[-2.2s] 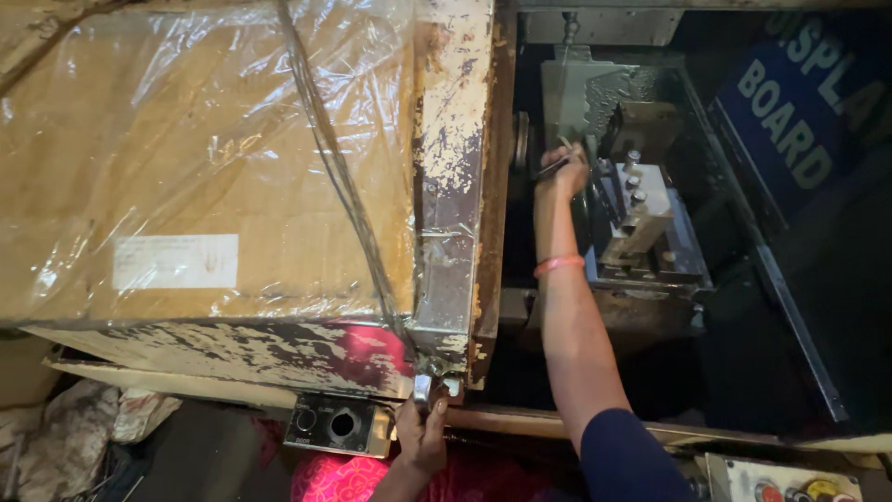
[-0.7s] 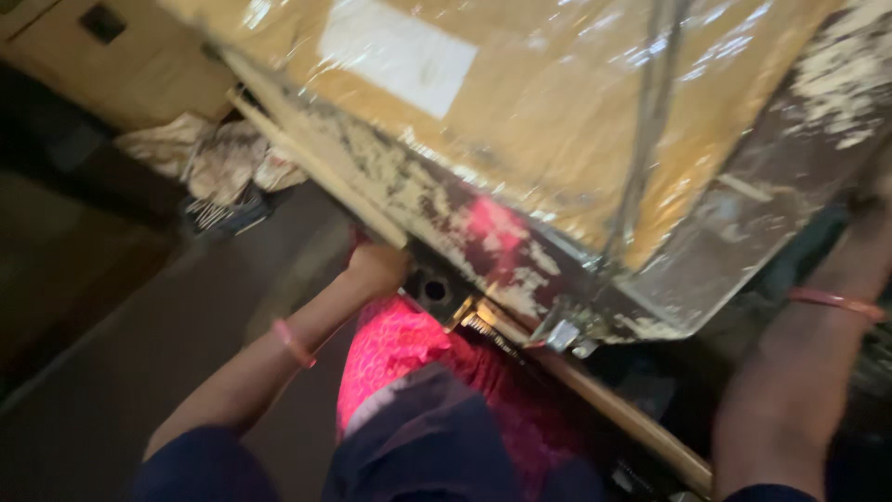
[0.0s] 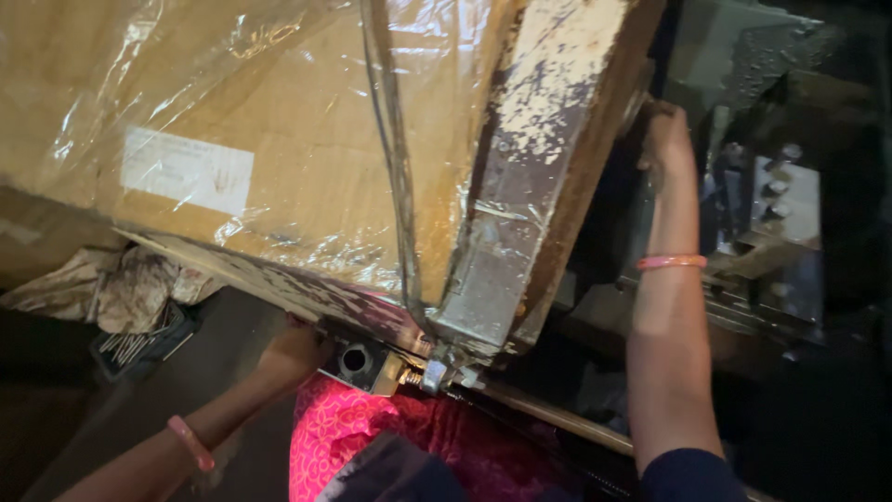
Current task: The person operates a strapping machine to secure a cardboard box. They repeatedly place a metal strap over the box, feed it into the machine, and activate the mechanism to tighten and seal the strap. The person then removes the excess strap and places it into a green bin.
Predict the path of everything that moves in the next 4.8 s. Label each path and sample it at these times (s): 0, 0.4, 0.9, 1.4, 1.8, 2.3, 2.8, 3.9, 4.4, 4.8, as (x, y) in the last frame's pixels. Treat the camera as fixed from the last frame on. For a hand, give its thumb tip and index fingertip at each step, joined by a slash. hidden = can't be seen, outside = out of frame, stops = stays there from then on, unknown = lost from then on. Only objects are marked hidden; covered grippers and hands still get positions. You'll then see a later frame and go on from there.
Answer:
sliding machine door with plastic-wrapped cardboard cover: (111, 123) (111, 123) (110, 119) (197, 212) (526, 316) (697, 436) (624, 348) stops
small steel shaft: hidden hidden (653, 223) (846, 489) outside outside hidden hidden hidden hidden
small steel shaft: hidden hidden hidden hidden hidden hidden outside outside (370, 450) (380, 407)
black rotary clamp switch knob: (321, 339) (307, 358) (281, 397) (281, 397) (281, 397) (281, 397) (281, 397) (281, 397) (281, 397) hidden
left hand: (328, 343)/(318, 339) (372, 356)/(375, 344) (474, 389)/(431, 331) outside/(572, 463) outside outside outside outside (394, 436)/(407, 425) (374, 301)/(396, 262)
right hand: (657, 101)/(647, 96) (648, 88)/(626, 99) (662, 206)/(642, 187) (863, 479)/(868, 428) outside outside outside outside outside outside

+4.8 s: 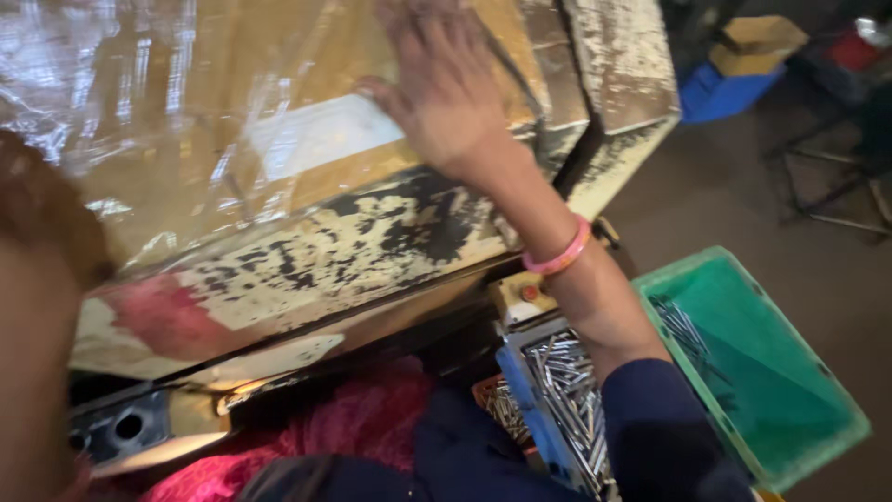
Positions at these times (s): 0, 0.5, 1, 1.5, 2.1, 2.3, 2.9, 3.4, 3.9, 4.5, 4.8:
small steel shaft: (131, 303) (96, 245) (55, 179) (55, 179) (56, 178) (61, 175) (63, 173) (65, 173) stops
left hand: (55, 228)/(55, 194) (38, 174)/outside (73, 177)/outside (73, 171)/(13, 104) stops

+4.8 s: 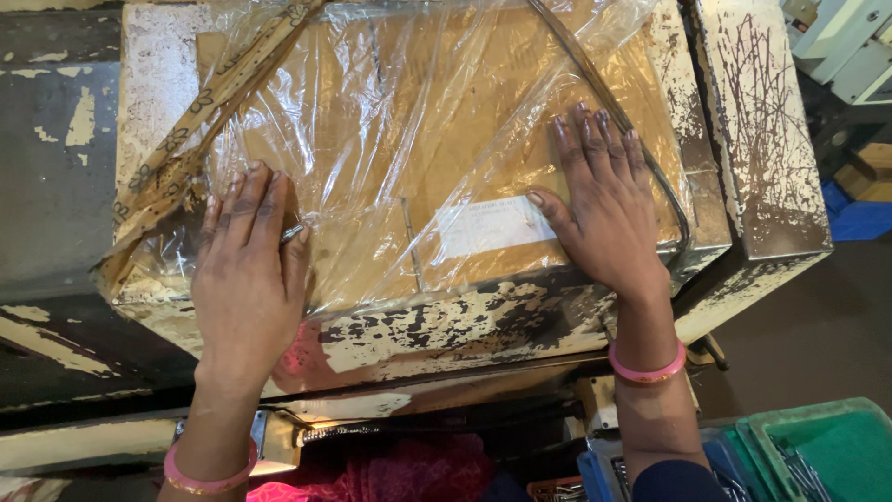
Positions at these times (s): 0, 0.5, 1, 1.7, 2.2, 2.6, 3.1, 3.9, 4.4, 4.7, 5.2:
sliding machine door with plastic-wrapped cardboard cover: (406, 205) (406, 205) (406, 205) (406, 205) (406, 205) (406, 205) (406, 205) (400, 189) (189, 212) outside outside
small steel shaft: (293, 233) (293, 233) (294, 233) (295, 231) (294, 229) hidden hidden (751, 332) (642, 307) (484, 309) (430, 168)

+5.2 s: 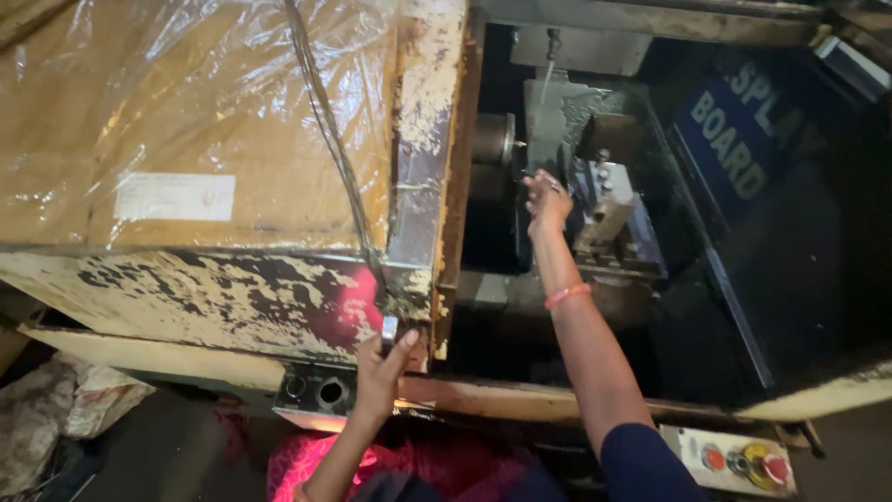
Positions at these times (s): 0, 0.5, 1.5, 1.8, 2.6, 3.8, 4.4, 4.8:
sliding machine door with plastic-wrapped cardboard cover: (100, 170) (92, 174) (85, 193) (85, 193) (85, 193) (138, 176) (466, 238) (562, 286)
small steel shaft: (520, 144) (517, 144) hidden hidden hidden (576, 261) (729, 420) (783, 485)
small steel shaft: (552, 183) (537, 158) hidden hidden (509, 146) hidden hidden hidden
black rotary clamp switch knob: (294, 385) (294, 385) (282, 400) stops
left hand: (411, 335)/(405, 359) (408, 355)/(406, 373) (315, 369)/(313, 364) (282, 397)/(279, 404) (291, 396)/(281, 399) (467, 379)/(415, 332) (688, 478)/(668, 390) (772, 489)/(762, 389)
right hand: (534, 165)/(537, 159) (532, 128)/(541, 124) (522, 127)/(513, 127) (513, 132)/(507, 141) (506, 141)/(502, 150) (572, 256)/(551, 233) (732, 429)/(700, 400) (787, 501)/(768, 470)

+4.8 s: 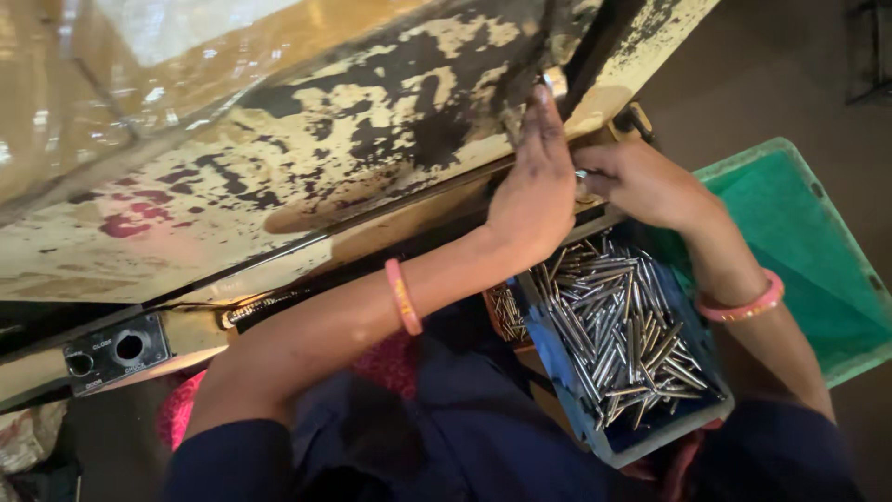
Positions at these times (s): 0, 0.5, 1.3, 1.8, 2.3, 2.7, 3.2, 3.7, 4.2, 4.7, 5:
sliding machine door with plastic-wrapped cardboard cover: (84, 70) outside stops
small steel shaft: hidden hidden (420, 236) outside outside outside outside outside outside outside outside
left hand: (567, 185)/(532, 91) (550, 286)/(561, 278) (405, 245)/(420, 238) (4, 163)/(27, 139) outside (40, 57)/outside outside (88, 3)/outside (93, 7)/outside (90, 6)/outside (88, 3)/outside
right hand: (586, 188)/(570, 168) (730, 212)/(718, 205) (574, 220)/(543, 201) (522, 16)/outside outside outside outside outside outside outside outside

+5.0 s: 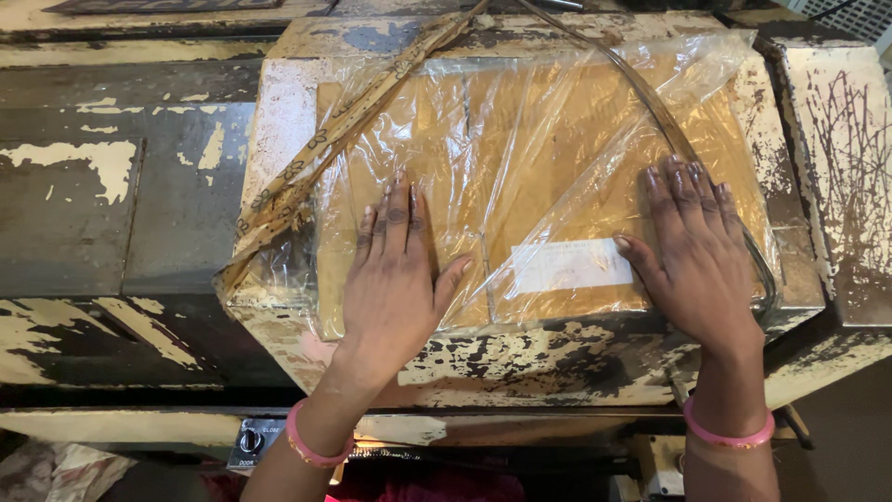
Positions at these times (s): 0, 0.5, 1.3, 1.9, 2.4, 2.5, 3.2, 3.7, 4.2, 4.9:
small steel shaft: (413, 198) hidden hidden hidden hidden hidden hidden hidden (424, 221) (669, 349)
left hand: (468, 258)/(411, 191) (470, 256)/(411, 189) (471, 254)/(410, 189) (470, 254)/(412, 190) (469, 250)/(414, 191) (468, 250)/(413, 191) (460, 247)/(412, 191) (448, 246)/(414, 188) (435, 263)/(427, 212) (649, 373)/(677, 323)
right hand: (618, 236)/(654, 168) (619, 236)/(654, 166) (622, 234)/(657, 166) (624, 233)/(658, 167) (625, 229)/(655, 164) (625, 230)/(655, 164) (625, 231)/(657, 163) (625, 231)/(656, 165) (627, 232)/(656, 168) (678, 375)/(681, 346)

